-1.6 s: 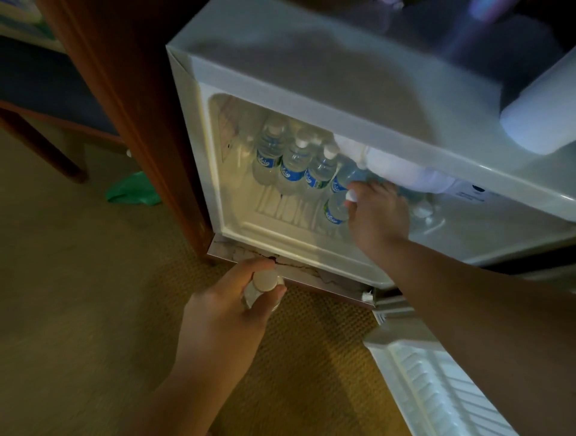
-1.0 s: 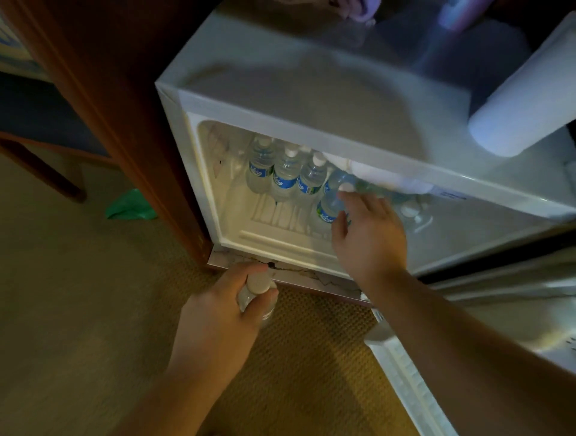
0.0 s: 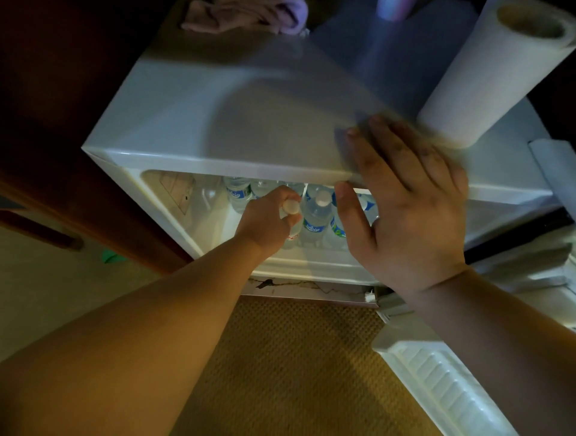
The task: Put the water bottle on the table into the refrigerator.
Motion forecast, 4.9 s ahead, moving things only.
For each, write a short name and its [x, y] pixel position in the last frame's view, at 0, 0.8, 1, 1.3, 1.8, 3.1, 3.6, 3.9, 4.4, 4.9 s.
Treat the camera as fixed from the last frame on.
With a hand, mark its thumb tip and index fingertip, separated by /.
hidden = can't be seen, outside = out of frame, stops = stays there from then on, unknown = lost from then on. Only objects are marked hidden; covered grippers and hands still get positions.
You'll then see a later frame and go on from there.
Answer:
left hand: [299, 214]/[300, 199] [284, 198]/[276, 176] [272, 237]/[267, 208] [231, 284]/[227, 241] unknown
right hand: [350, 180]/[360, 129] [351, 180]/[361, 128] [353, 181]/[362, 128] [376, 193]/[386, 100] unknown

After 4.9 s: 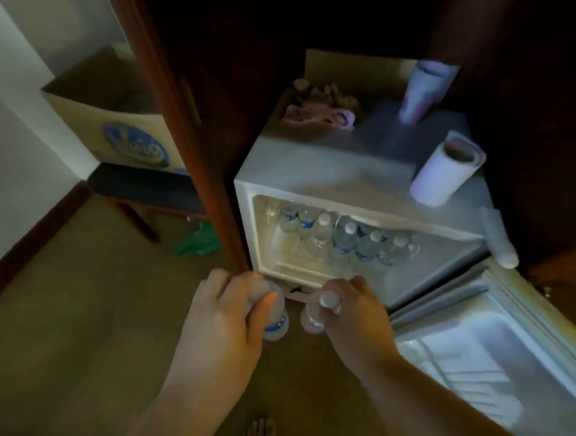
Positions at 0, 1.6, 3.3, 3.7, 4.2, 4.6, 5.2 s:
water bottle with blue OK label: [273, 315] [272, 264] hidden [282, 225] stops
ribbed water bottle with white and green label: [318, 313] [303, 230] stops
left hand: [270, 298]/[270, 284] [267, 251]/[265, 249] [285, 223]/[285, 211] [299, 255]/[291, 227] unknown
right hand: [320, 309]/[322, 306] [305, 232]/[303, 218] [335, 236]/[332, 179] [341, 244]/[337, 179] unknown

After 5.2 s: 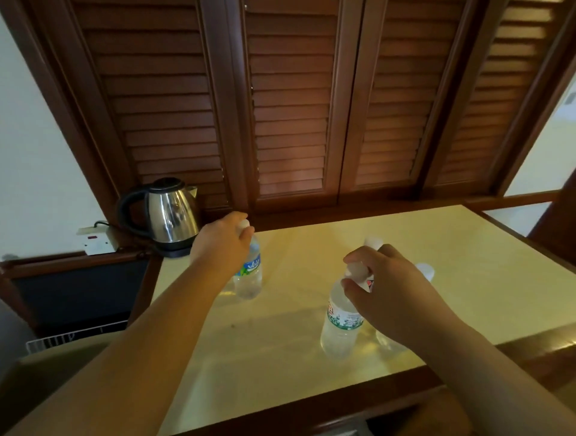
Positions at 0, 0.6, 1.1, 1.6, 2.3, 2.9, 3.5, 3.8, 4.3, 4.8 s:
water bottle with blue and green label: [248, 263] [313, 431] outside outside outside outside outside outside outside outside
large water bottle with white and green label: [345, 315] [414, 414] outside outside outside outside outside outside stops
left hand: [251, 226]/[244, 214] [311, 375]/[291, 350] outside outside outside outside outside outside outside outside
right hand: [345, 276]/[346, 262] [438, 413]/[440, 376] outside outside outside outside outside outside outside outside

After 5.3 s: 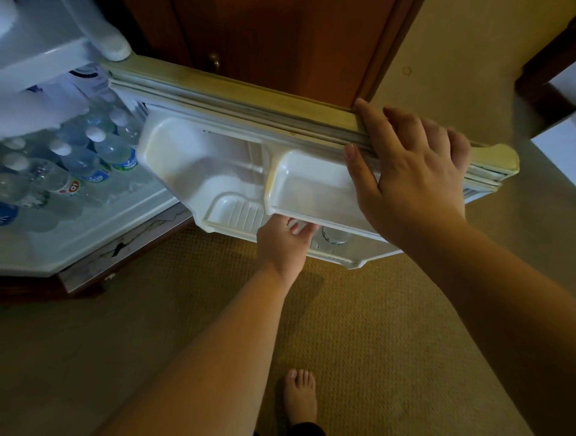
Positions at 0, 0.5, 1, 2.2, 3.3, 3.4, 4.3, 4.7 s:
water bottle with navy and red label: hidden hidden hidden hidden hidden hidden [177, 226] [198, 197]
large water bottle with light blue label: hidden hidden hidden hidden hidden hidden [194, 230] [195, 207]
mini refrigerator door: [311, 166] [304, 174] [305, 182] hidden [295, 170] stops
left hand: [320, 220]/[306, 210] [323, 229]/[300, 213] [326, 242]/[290, 213] unknown
right hand: [356, 143]/[371, 98] [355, 148]/[369, 101] [354, 155]/[366, 109] unknown

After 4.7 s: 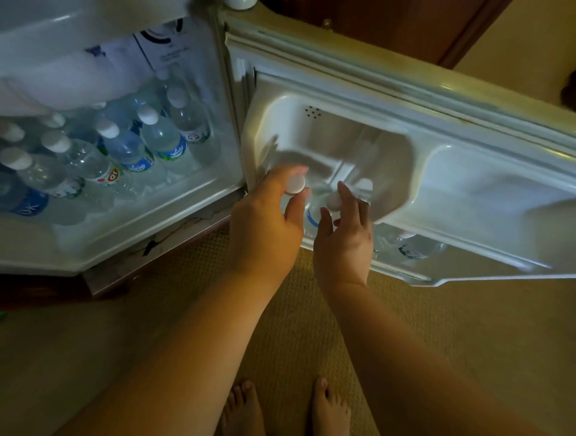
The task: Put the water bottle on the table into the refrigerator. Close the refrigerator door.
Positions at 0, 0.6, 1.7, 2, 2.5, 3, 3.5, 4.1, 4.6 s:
large water bottle with light blue label: [322, 210] [338, 216] [338, 216] [338, 216] [338, 216] hidden hidden hidden hidden
mini refrigerator door: [423, 162] [423, 162] [474, 188] [418, 219] [267, 300] [59, 355] outside outside outside
left hand: [303, 188]/[302, 173] [300, 196]/[299, 179] [26, 81]/outside outside outside outside outside outside outside
right hand: [326, 210]/[340, 183] [334, 224]/[360, 187] [443, 74]/[436, 48] [430, 97]/[424, 86] [251, 213]/[307, 166] [24, 329]/outside outside outside outside

